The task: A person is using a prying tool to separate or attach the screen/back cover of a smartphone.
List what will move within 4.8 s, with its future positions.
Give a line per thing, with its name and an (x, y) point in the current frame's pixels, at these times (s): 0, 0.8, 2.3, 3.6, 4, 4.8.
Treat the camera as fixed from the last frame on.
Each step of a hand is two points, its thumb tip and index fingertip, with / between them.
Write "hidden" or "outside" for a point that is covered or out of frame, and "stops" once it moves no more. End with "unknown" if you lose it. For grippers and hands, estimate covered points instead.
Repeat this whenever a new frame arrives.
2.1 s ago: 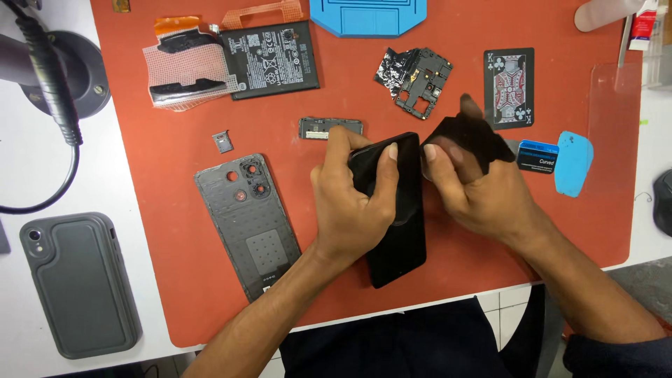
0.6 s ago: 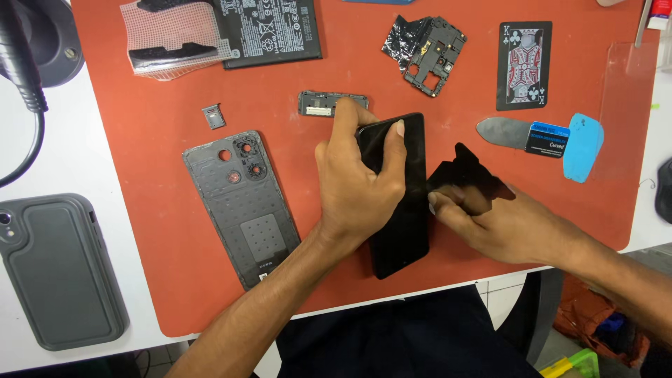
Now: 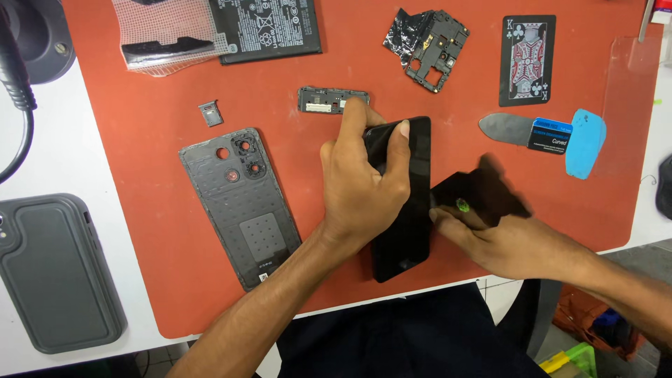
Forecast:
black smartphone: (402, 202) (408, 202) (442, 209) (422, 203) (435, 187) (429, 186)
thin shiny metal prying sheet: (479, 197) (470, 235) (513, 173) (499, 154) (496, 151) (490, 147)
left hand: (403, 125)/(382, 141) (407, 124)/(386, 143) (434, 132)/(407, 144) (422, 271)/(450, 149) (442, 250)/(445, 127) (444, 266)/(423, 132)
right hand: (436, 214)/(446, 230) (454, 268)/(435, 260) (506, 183)/(518, 168) (455, 143)/(494, 176) (465, 134)/(463, 156) (468, 140)/(480, 155)

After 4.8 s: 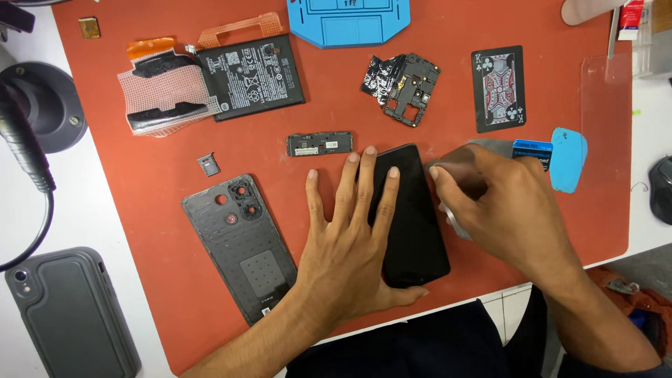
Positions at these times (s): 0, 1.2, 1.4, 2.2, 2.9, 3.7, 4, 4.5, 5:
thin shiny metal prying sheet: (462, 176) (443, 177) (443, 178) (446, 174) (441, 169) (442, 184) (447, 242) (514, 229) (529, 212)
left hand: (431, 292)/(395, 169) (425, 297)/(395, 171) (423, 295)/(396, 172) (420, 294)/(398, 172) (421, 292)/(397, 174) (425, 283)/(394, 172) (421, 281)/(393, 172) (427, 300)/(399, 175) (376, 284)/(429, 206)
right hand: (440, 172)/(455, 184) (425, 166)/(440, 182) (424, 164)/(438, 177) (422, 160)/(430, 171) (415, 151)/(427, 174) (422, 160)/(441, 180) (416, 201)/(444, 226) (496, 208)/(483, 214) (554, 229)/(553, 172)

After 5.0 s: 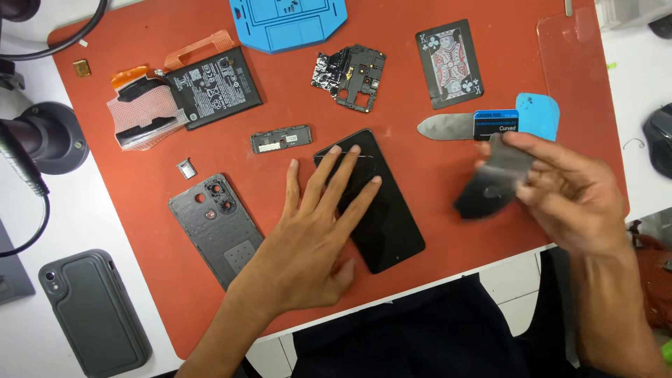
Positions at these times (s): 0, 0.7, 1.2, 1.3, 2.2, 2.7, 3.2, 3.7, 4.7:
black smartphone: (373, 203) (378, 199) stops
thin shiny metal prying sheet: (494, 181) (509, 140) (437, 100) (456, 119) (425, 121) (425, 119) (401, 136) (403, 143) (415, 128)
left hand: (345, 263)/(380, 183) (406, 287)/(369, 161) (407, 271)/(374, 167) (406, 276)/(374, 166) (406, 272)/(369, 160) (406, 272)/(368, 159) (403, 271)/(369, 161) (405, 271)/(367, 162) (401, 261)/(365, 167)
right hand: (520, 194)/(512, 138) (455, 158)/(446, 160) (393, 125)/(389, 130) (389, 133)/(390, 113) (378, 134)/(380, 144) (381, 132)/(390, 148) (383, 132)/(382, 123) (385, 139)/(387, 134) (376, 142)/(393, 136)

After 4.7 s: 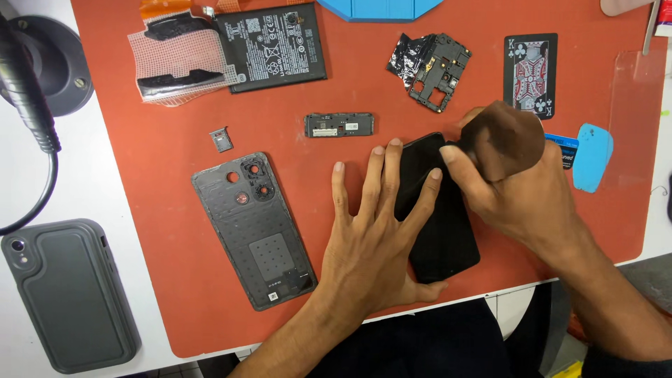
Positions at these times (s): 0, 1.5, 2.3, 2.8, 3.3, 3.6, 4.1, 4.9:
thin shiny metal prying sheet: (500, 141) (483, 162) (500, 216) (591, 207) (579, 222) (599, 218) (563, 183) (543, 132)
left hand: (445, 278)/(435, 173) (455, 272)/(439, 171) (449, 270)/(433, 175) (461, 282)/(440, 164) (596, 242)/(604, 181) (541, 203)/(527, 189) (518, 201)/(517, 204) (470, 220)/(438, 150)
right hand: (449, 147)/(468, 144) (456, 143)/(469, 167) (468, 216)/(484, 233) (539, 197)/(521, 229) (533, 241)/(507, 246) outside/(554, 274) (515, 195)/(517, 186) (491, 146)/(485, 150)

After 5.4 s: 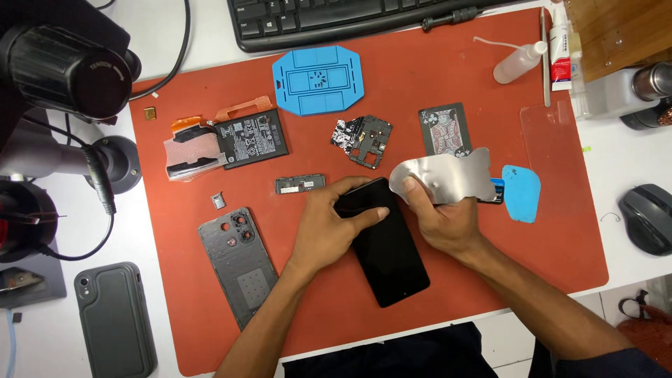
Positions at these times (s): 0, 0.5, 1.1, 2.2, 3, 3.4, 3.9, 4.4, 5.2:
black smartphone: (384, 243) (386, 243) (385, 244) (384, 245) (385, 252) (383, 257) (378, 261) (378, 242) (378, 245)
thin shiny metal prying sheet: (443, 177) (430, 185) (428, 194) (412, 204) (418, 214) (411, 219) (417, 228) (441, 215) (425, 217)
left hand: (387, 214)/(381, 186) (381, 209)/(378, 181) (378, 208)/(376, 182) (377, 209)/(379, 186) (371, 189)/(378, 190) (364, 184)/(374, 199) (363, 185)/(374, 200) (387, 206)/(374, 171) (380, 193)/(376, 181)
right hand: (411, 171)/(409, 185) (393, 176)/(402, 174) (376, 185)/(397, 202) (383, 180)/(402, 203) (387, 186)/(412, 216) (385, 197)/(411, 224) (385, 207)/(411, 240) (391, 188)/(399, 211) (396, 189)/(411, 216)

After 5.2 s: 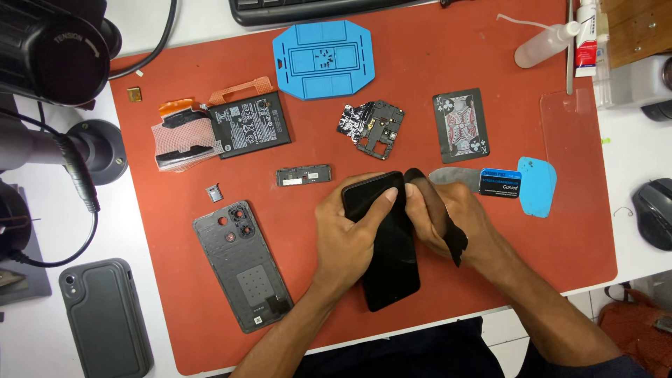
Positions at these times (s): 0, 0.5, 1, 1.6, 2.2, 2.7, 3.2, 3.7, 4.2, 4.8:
thin shiny metal prying sheet: (437, 213) (439, 223) (460, 221) (441, 223) (445, 235) (451, 226) (440, 226) (431, 237) (421, 222) (429, 240)
left hand: (393, 189)/(389, 176) (390, 189)/(386, 176) (389, 190)/(389, 179) (381, 190)/(382, 182) (379, 190)/(385, 186) (378, 188)/(383, 186) (373, 186)/(377, 184) (366, 185)/(375, 186) (367, 185)/(374, 187) (372, 187)/(378, 191)
right hand: (407, 183)/(421, 212) (406, 197)/(427, 229) (404, 203)/(420, 223) (406, 182)/(417, 218) (409, 199)/(427, 237) (421, 193)/(415, 180) (400, 192)/(410, 214) (403, 204)/(414, 221) (394, 186)/(404, 203) (404, 206)/(422, 236)

